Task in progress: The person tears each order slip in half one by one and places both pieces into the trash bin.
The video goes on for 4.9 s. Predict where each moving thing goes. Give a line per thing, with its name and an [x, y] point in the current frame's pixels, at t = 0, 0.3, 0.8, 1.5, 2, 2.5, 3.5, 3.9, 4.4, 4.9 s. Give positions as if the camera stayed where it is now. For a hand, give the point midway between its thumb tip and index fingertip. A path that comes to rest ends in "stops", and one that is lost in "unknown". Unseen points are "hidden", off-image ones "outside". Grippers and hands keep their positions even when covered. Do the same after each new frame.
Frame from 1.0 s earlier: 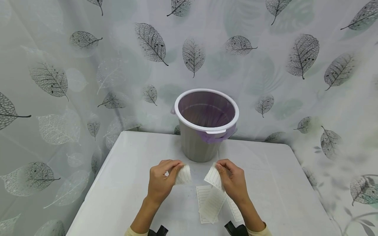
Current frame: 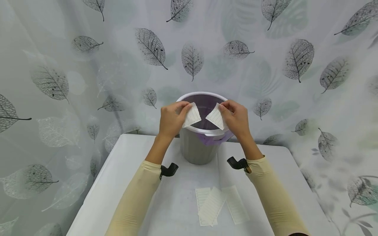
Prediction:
white order slip half: [192, 116] [196, 109] [196, 112] hidden hidden hidden hidden hidden hidden hidden
white order slip half: [216, 117] [215, 113] [205, 126] hidden hidden hidden hidden hidden hidden hidden
white lined order slip: [212, 206] [212, 206] [212, 206] [212, 206] [212, 206] [212, 206] [211, 208] [205, 195] [202, 172] [201, 162]
left hand: [192, 105] [197, 98] [199, 102] [192, 116] [192, 151] [196, 175] [197, 192] [200, 186] [197, 162] [196, 151]
right hand: [221, 106] [218, 102] [214, 109] [223, 119] [224, 149] [215, 177] [214, 195] [210, 185] [207, 165] [205, 152]

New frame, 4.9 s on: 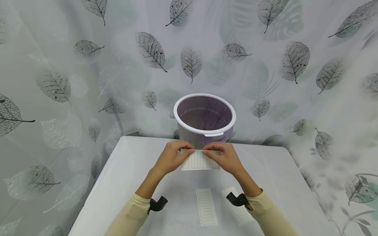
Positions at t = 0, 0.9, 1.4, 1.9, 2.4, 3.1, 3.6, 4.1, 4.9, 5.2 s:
white lined order slip: [200, 161] [201, 150] [201, 147] [200, 143] [200, 143] [200, 140] [200, 140] [199, 141] [186, 137] [185, 129]
white order slip half: hidden hidden hidden hidden hidden hidden hidden hidden [218, 136] [222, 129]
left hand: [196, 151] [201, 140] [201, 137] [197, 134] [197, 134] [196, 133] [194, 132] [193, 132] [187, 127] [186, 119]
right hand: [205, 152] [203, 139] [204, 137] [210, 135] [210, 134] [211, 132] [212, 132] [214, 131] [224, 127] [229, 120]

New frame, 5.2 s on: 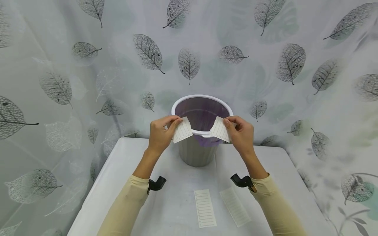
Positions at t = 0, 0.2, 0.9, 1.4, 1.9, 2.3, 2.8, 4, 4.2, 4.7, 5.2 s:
white lined order slip: [182, 130] [184, 123] [191, 116] hidden hidden hidden hidden hidden hidden hidden hidden
white order slip half: [220, 130] [219, 124] [211, 120] hidden hidden hidden hidden hidden hidden hidden hidden
white lined order slip: [205, 208] [205, 208] [205, 208] [205, 208] [205, 208] [205, 208] [205, 209] [199, 187] [197, 179] [199, 153] [201, 142]
left hand: [183, 121] [184, 113] [194, 107] [191, 111] [184, 123] [190, 154] [195, 185] [195, 184] [193, 174] [193, 147] [196, 135]
right hand: [226, 121] [224, 115] [213, 112] [215, 114] [228, 133] [218, 165] [205, 192] [207, 181] [207, 175] [211, 145] [208, 131]

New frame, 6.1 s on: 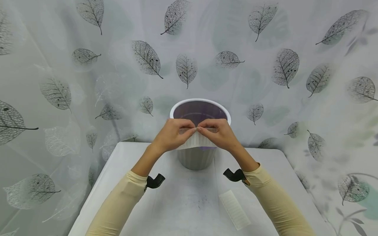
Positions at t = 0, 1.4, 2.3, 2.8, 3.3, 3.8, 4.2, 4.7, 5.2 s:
white lined order slip: [197, 139] [197, 134] [197, 133] [196, 132] [196, 132] [196, 131] [196, 131] [189, 125] [184, 125]
white order slip half: hidden hidden hidden hidden hidden hidden hidden [206, 127] [214, 122]
left hand: [197, 132] [195, 126] [193, 124] [192, 123] [191, 123] [191, 122] [192, 122] [189, 120] [186, 115]
right hand: [199, 130] [204, 124] [204, 122] [204, 121] [204, 121] [204, 120] [205, 120] [210, 118] [217, 113]

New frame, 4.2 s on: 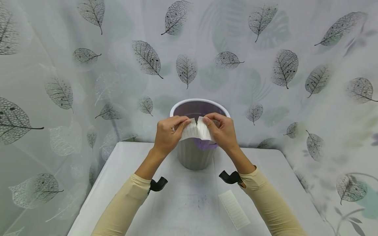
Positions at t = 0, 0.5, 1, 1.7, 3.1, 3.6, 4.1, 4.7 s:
white lined order slip: [197, 131] [189, 124] [184, 125] [190, 115] [194, 132] hidden hidden hidden
white order slip half: hidden [206, 127] [214, 122] [209, 117] [206, 127] hidden hidden hidden
left hand: [192, 122] [190, 119] [186, 115] [192, 105] [196, 116] [194, 119] [188, 123] [185, 147]
right hand: [205, 120] [210, 118] [217, 113] [212, 107] [209, 119] [210, 120] [223, 124] [230, 148]

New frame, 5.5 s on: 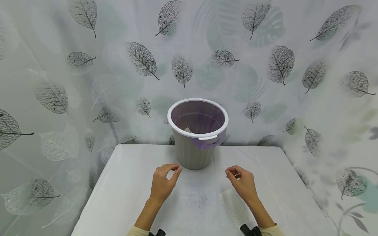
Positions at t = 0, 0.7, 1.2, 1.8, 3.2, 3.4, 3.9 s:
white lined order slip: [234, 208] [234, 208] [234, 208] [231, 204] [203, 175] [200, 165] [197, 144]
left hand: [182, 169] [183, 179] [182, 182] [181, 188] [191, 171] [185, 162] [180, 138]
right hand: [228, 172] [230, 184] [230, 192] [233, 200] [199, 173] [201, 162] [203, 137]

